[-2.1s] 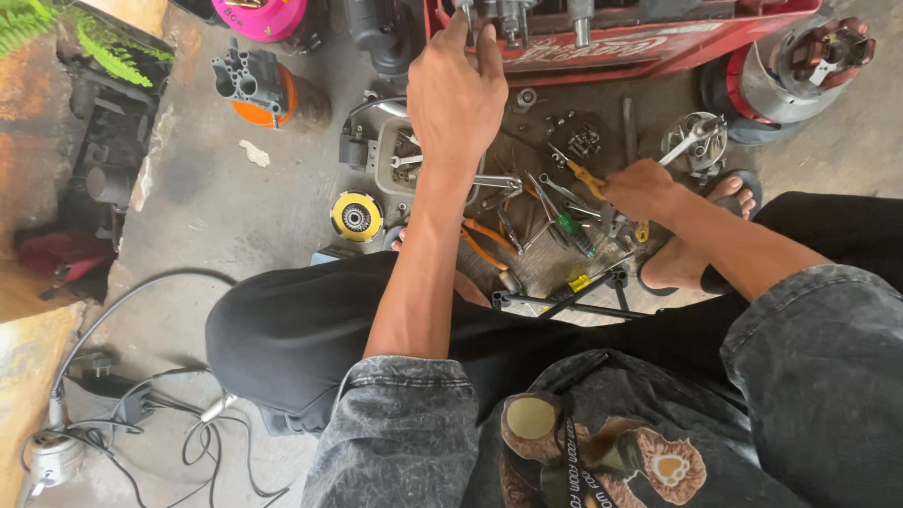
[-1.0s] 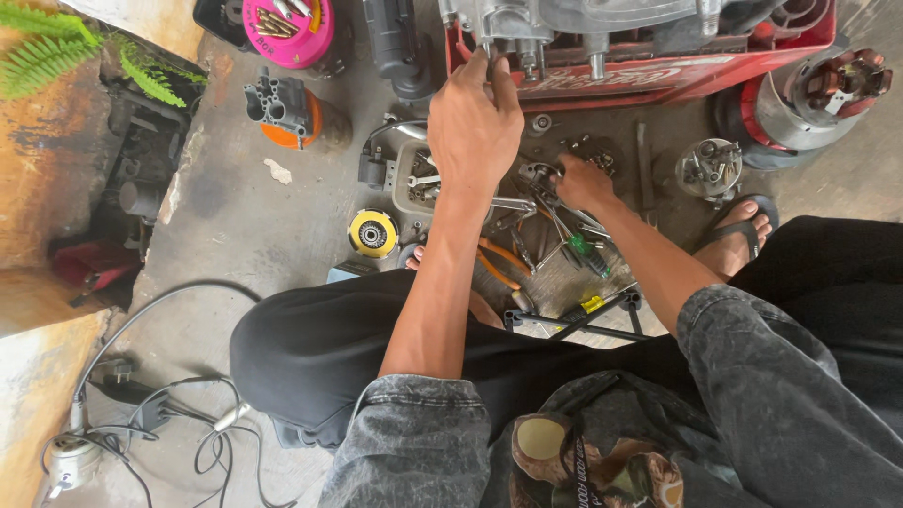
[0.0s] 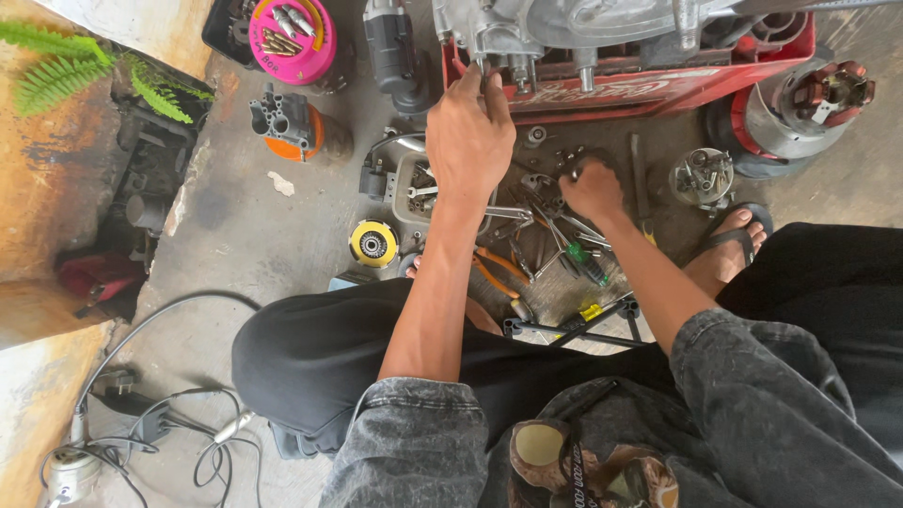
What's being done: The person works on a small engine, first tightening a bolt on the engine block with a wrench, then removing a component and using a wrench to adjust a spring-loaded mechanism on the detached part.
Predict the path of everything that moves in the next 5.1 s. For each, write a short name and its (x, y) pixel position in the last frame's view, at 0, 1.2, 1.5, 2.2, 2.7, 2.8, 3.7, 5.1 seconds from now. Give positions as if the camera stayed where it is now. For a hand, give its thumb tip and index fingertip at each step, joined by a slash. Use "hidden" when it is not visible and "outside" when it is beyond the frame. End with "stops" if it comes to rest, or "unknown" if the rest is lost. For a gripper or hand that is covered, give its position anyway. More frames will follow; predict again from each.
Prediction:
large silver combination wrench: hidden (635, 82) (628, 74) (630, 71) (620, 88) (623, 89) (596, 89) (619, 58)
left hand: (492, 80)/(489, 95) (502, 84)/(489, 80) (504, 85)/(486, 73) (503, 87)/(486, 73) (506, 87)/(484, 73) (507, 88)/(486, 75) (510, 94)/(491, 72) (516, 93)/(491, 70)
right hand: (562, 178)/(578, 187) (703, 64)/(682, 83) (714, 42)/(673, 68) (706, 35)/(687, 97) (693, 70)/(636, 95) (693, 71)/(634, 92) (603, 89)/(604, 80) (649, 50)/(623, 72)

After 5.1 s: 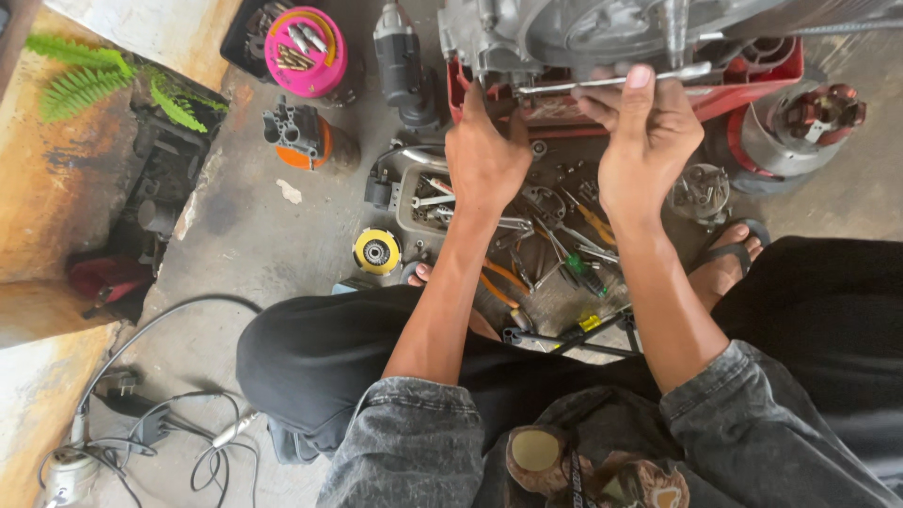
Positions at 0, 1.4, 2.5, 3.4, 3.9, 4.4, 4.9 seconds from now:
large silver combination wrench: (610, 82) (618, 56) (611, 61) (600, 64) (628, 72) (662, 130) (610, 188)
left hand: (516, 113)/(492, 91) (558, 90)/(474, 89) (574, 47)/outside (573, 59)/outside (603, 90)/outside (560, 107)/(483, 43) (536, 107)/(470, 51)
right hand: (636, 75)/(614, 95) (621, 25)/(592, 88) (606, 33)/(593, 96) (580, 54)/(593, 89) (642, 27)/(567, 68) (678, 102)/(603, 145) (610, 167)/(607, 197)

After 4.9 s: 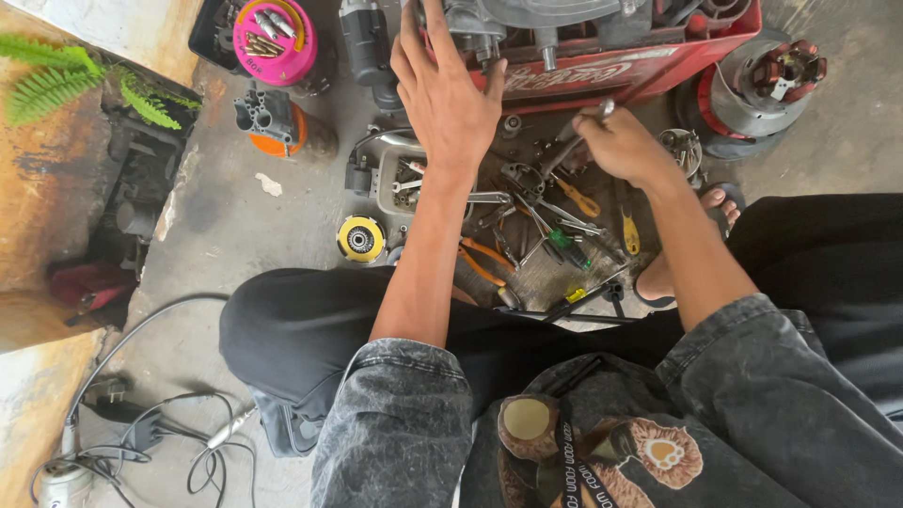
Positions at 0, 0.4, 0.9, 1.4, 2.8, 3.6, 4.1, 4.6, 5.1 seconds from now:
large silver combination wrench: (578, 138) (619, 155) (607, 158) (596, 163) hidden (578, 120) stops
gray metal gear selector with spring: (523, 179) (523, 179) (523, 179) (523, 179) (538, 168) (512, 181) (525, 185) (546, 179) (546, 197)
left hand: (500, 60)/outside (497, 49)/outside (493, 53)/outside (495, 54)/(427, 2) (542, 148)/(501, 140) (478, 139)/(496, 142) (479, 141)/(504, 145) (494, 145)/(518, 158) (499, 157)/(530, 156)
right hand: (578, 119)/(577, 149) (633, 133)/(632, 137) (614, 166)/(610, 166) (593, 195)/(603, 183) (567, 183)/(566, 146) (573, 147)/(574, 141) (574, 152)/(585, 151) (583, 164)/(597, 150) (616, 170)/(611, 153)

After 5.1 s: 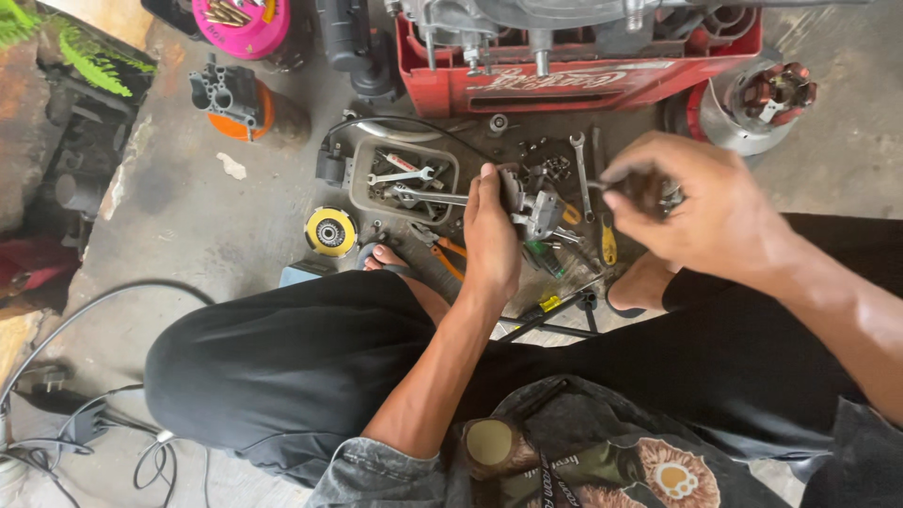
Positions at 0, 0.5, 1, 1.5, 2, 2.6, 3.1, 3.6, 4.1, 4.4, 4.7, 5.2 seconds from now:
gray metal gear selector with spring: (531, 206) (536, 211) (534, 211) (536, 213) (536, 214) (538, 215) (537, 215) (537, 216) (536, 214) (515, 200) (496, 188) (506, 193)
small dark bolt: (597, 183) (579, 198) (572, 193) (575, 192) (575, 192) (576, 196) (577, 197) (577, 197) (577, 198) hidden hidden hidden
left hand: (486, 171)/(518, 171) (498, 175)/(523, 187) (495, 181)/(518, 194) (497, 186)/(519, 196) (498, 186)/(518, 193) (499, 187)/(520, 195) (503, 186)/(521, 192) (506, 183)/(521, 192) (505, 183)/(519, 192) (474, 177)/(498, 183) (448, 165)/(468, 172) (450, 168)/(471, 175)
right hand: (610, 201)/(607, 183) (589, 204)/(591, 192) (582, 201)/(581, 196) (584, 201)/(587, 187) (579, 202)/(579, 182) (576, 204)/(582, 191) (578, 208)/(577, 193) (575, 211)/(586, 195) (579, 202)/(592, 196) (604, 165)/(608, 163) (585, 176)/(594, 174) (547, 228)/(547, 219)

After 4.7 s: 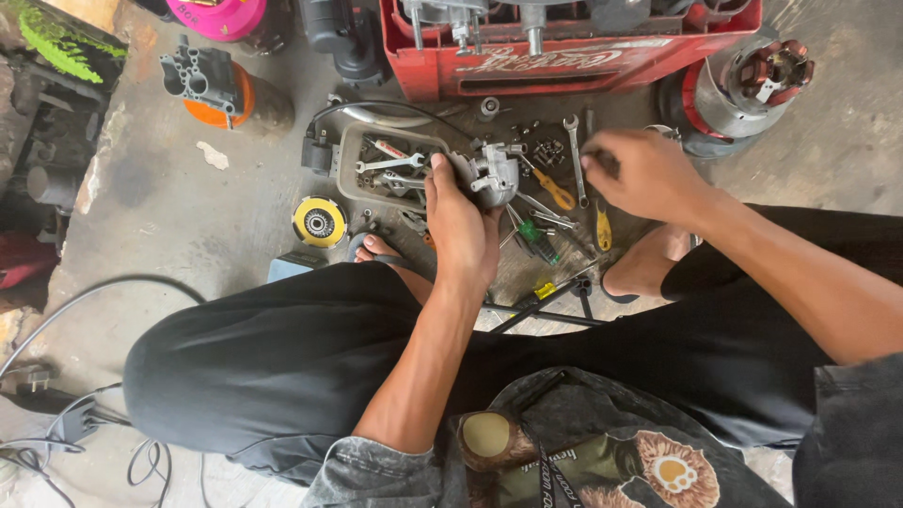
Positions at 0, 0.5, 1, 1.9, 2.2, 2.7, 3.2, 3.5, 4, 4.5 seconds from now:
gray metal gear selector with spring: (488, 175) (492, 180) (497, 180) (511, 188) (513, 188) (517, 191) (517, 189) stops
left hand: (437, 152)/(458, 158) (440, 155)/(462, 162) (445, 159)/(465, 165) (465, 166)/(489, 174) (469, 164)/(491, 176) (473, 167)/(491, 175) (467, 167)/(489, 171) (467, 167)/(488, 173) (466, 166)/(485, 172) (470, 164)/(478, 167)
right hand: (579, 161)/(588, 159) (541, 215)/(540, 206) (538, 218)/(536, 203) (578, 192)/(565, 169) (579, 186)/(568, 161) (574, 191)/(564, 172) (575, 185)/(568, 165) (574, 184)/(566, 161) (575, 186)/(581, 156) (578, 168)/(566, 149)

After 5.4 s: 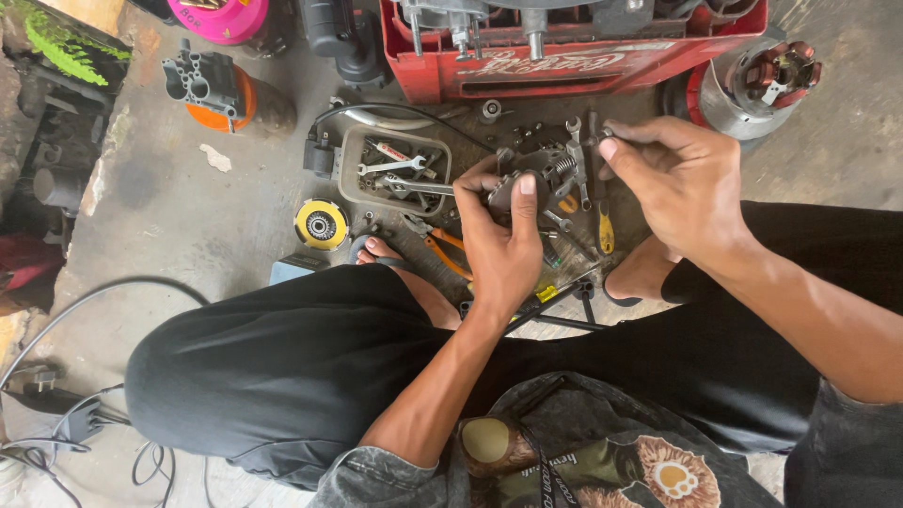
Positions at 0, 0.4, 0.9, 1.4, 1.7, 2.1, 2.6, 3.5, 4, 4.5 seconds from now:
gray metal gear selector with spring: (533, 181) (531, 179) (531, 176) (530, 175) (544, 182) (557, 203) (521, 177) (538, 179) (559, 202) (518, 168)
small silver combination wrench: (612, 137) (610, 148) (629, 159) (645, 161) (677, 131) (684, 131) (615, 138) (659, 149) (675, 145) (603, 143)
small dark bolt: hidden hidden hidden hidden (602, 156) (622, 188) (556, 137) (596, 144) (630, 186) (546, 123)
left hand: (524, 182)/(502, 189) (519, 178)/(497, 185) (517, 173)/(496, 174) (510, 170)/(493, 176) (522, 173)/(507, 175) (527, 174)/(526, 188) (470, 161)/(482, 185) (512, 162)/(506, 162) (533, 172)/(532, 178) (466, 154)/(481, 179)
right hand: (604, 146)/(607, 129) (600, 163)/(594, 120) (630, 169)/(610, 164) (646, 173)/(621, 169) (670, 137)/(692, 100) (693, 122)/(706, 74) (631, 146)/(626, 150) (675, 151)/(693, 119) (708, 89)/(700, 97) (632, 148)/(631, 161)

